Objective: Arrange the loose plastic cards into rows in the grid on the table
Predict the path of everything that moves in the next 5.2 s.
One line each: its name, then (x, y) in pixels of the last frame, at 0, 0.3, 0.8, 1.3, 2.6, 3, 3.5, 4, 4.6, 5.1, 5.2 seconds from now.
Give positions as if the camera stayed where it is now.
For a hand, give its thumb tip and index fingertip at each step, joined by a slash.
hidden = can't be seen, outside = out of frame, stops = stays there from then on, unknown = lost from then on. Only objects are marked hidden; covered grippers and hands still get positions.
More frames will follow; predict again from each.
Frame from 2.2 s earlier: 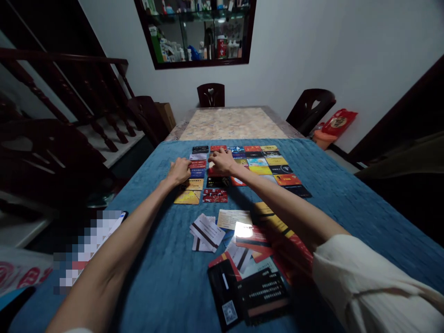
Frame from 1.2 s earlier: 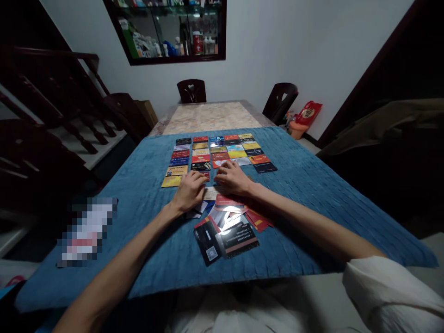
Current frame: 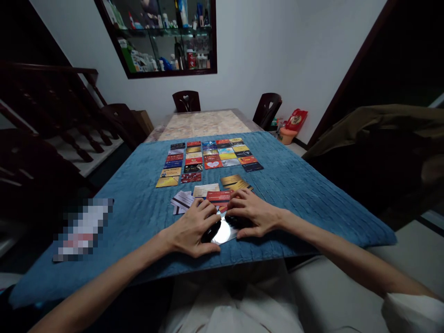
black plastic card: (225, 228) (224, 231) (222, 222) (222, 220) (218, 210) (218, 206) (213, 200) (210, 193) (196, 180) (186, 164) (184, 160)
left hand: (222, 250)/(222, 223) (222, 252)/(223, 225) (218, 235)/(218, 219) (218, 233)/(215, 225) (204, 212)/(211, 211) (205, 206)/(212, 205) (198, 200)/(206, 195) (200, 202)/(205, 184) (185, 188)/(192, 174) (176, 172)/(179, 161) (174, 169)/(178, 159)
right hand: (235, 240)/(224, 218) (235, 238)/(224, 219) (232, 231)/(224, 216) (230, 227)/(228, 220) (229, 207)/(221, 203) (228, 208)/(219, 198) (221, 204)/(215, 192) (219, 198)/(213, 185) (202, 187)/(198, 172) (193, 169)/(190, 159) (191, 168)/(188, 157)

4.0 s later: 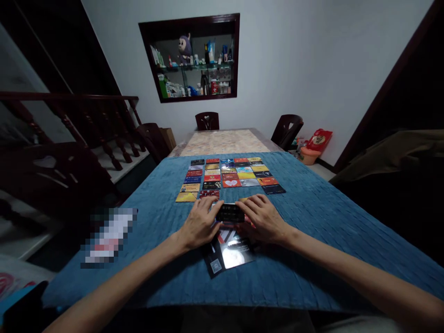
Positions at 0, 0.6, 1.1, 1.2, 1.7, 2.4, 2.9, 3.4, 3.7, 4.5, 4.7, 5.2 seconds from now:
black plastic card: (230, 213) (215, 196) (205, 179) (203, 175) (197, 164) (195, 159) (197, 160) stops
left hand: (219, 222)/(225, 203) (205, 204)/(212, 190) (197, 187)/(200, 177) (195, 184)/(199, 175) (190, 171)/(194, 166) (190, 166)/(193, 161) (193, 165)/(195, 162) (193, 165)/(196, 163) (192, 166)/(196, 163) (193, 166)/(197, 163) (199, 166)/(202, 164) (211, 174)/(214, 172)
right hand: (239, 220)/(233, 205) (222, 206)/(218, 190) (213, 186)/(210, 175) (211, 184)/(209, 173) (205, 172)/(203, 165) (202, 164)/(199, 158) (203, 163)/(201, 159) (204, 164)/(202, 161) (204, 165)/(201, 162) (207, 161)/(205, 158) (209, 164)/(207, 161) (220, 174)/(219, 174)

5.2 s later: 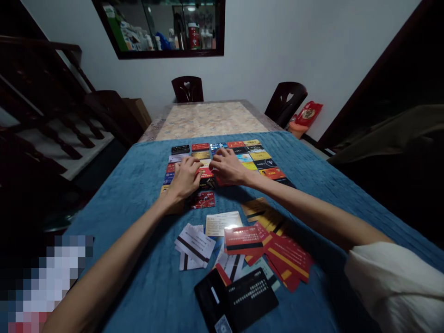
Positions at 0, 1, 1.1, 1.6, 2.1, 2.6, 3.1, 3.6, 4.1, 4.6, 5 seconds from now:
red plastic card: (243, 240) (243, 240) (243, 240) (241, 238) (241, 234) (241, 229) (237, 216) (238, 216) (234, 215) (234, 211) (233, 208)
left hand: (201, 171)/(204, 168) (238, 253)/(242, 233) (238, 255)/(242, 237) (238, 251)/(239, 241) (238, 245)/(240, 238) (230, 230)/(235, 225) (222, 222)/(233, 210) (224, 223)/(235, 212) (219, 221)/(230, 210) (219, 221)/(229, 202) (217, 216)/(225, 196)
right hand: (213, 171)/(211, 170) (249, 247)/(247, 233) (251, 258)/(248, 236) (256, 254)/(247, 235) (254, 246)/(248, 233) (254, 225)/(247, 220) (253, 214)/(243, 205) (253, 217)/(242, 209) (248, 220)/(243, 208) (249, 217)/(242, 204) (245, 213)/(238, 200)

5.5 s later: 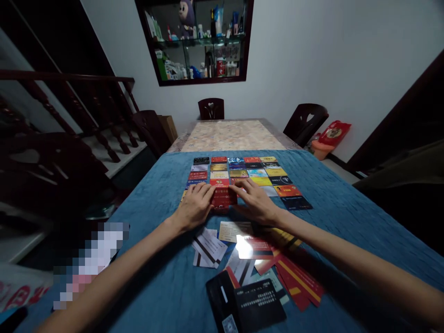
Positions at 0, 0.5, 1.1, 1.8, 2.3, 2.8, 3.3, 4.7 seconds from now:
red plastic card: (223, 197) (204, 175) (197, 172) (198, 174) stops
gold plastic card: (280, 232) (280, 232) (280, 232) (280, 232) (280, 232) (280, 232) (280, 232) (281, 218)
left hand: (211, 202)/(216, 188) (194, 181)/(201, 172) (187, 178)/(193, 174) (189, 180)/(195, 177) (191, 178)/(194, 178) (189, 177)/(194, 176) (192, 174)/(193, 174) (266, 225)/(266, 228)
right hand: (233, 202)/(226, 188) (217, 180)/(210, 172) (206, 177)/(205, 174) (206, 179)/(205, 177) (206, 177)/(205, 177) (206, 176)/(205, 176) (219, 171)/(217, 172) (271, 214)/(267, 215)

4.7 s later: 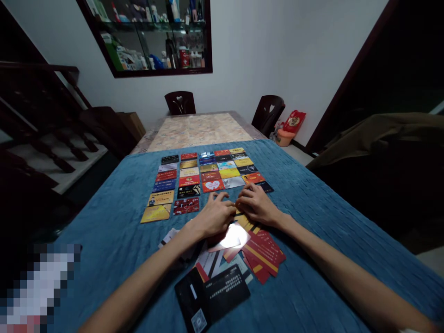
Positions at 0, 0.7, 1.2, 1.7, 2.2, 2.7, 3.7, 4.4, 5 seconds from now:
gold plastic card: (239, 209) (234, 209) (233, 208) (233, 205) (230, 198) (230, 197) (229, 195) (228, 193) (223, 188)
left hand: (233, 216)/(234, 219) (230, 213)/(228, 212) (231, 213)/(225, 214) (228, 209)/(224, 213) (218, 199)/(226, 199) (215, 198)/(227, 192) (216, 194)/(224, 191) (214, 194)/(225, 189) (209, 195)/(217, 183)
right hand: (237, 205)/(235, 206) (236, 216)/(236, 206) (237, 214)/(235, 208) (237, 209)/(235, 207) (239, 197)/(232, 195) (240, 197)/(231, 192) (239, 198)/(232, 188) (239, 197)/(230, 186) (231, 191)/(224, 181)

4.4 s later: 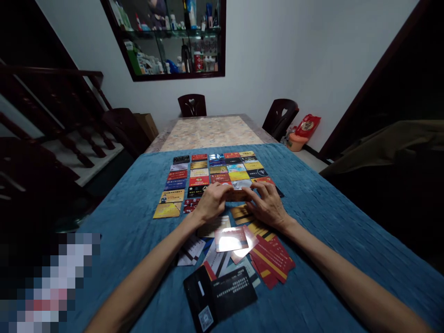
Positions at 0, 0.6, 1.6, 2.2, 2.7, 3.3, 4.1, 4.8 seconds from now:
gold plastic card: (238, 195) (233, 189) (202, 169) (197, 163) stops
left hand: (224, 195)/(234, 191) (219, 196)/(227, 185) (195, 177)/(198, 172) (192, 168)/(194, 166) (191, 169)/(192, 170) (190, 170)/(194, 170) (190, 169)/(194, 168) (194, 177)/(200, 177)
right hand: (249, 199)/(240, 188) (240, 193)/(234, 183) (211, 176)/(210, 169) (204, 167)/(204, 165) (204, 167)/(204, 166) (206, 167)/(204, 166) (211, 165)/(208, 165) (224, 174)/(222, 176)

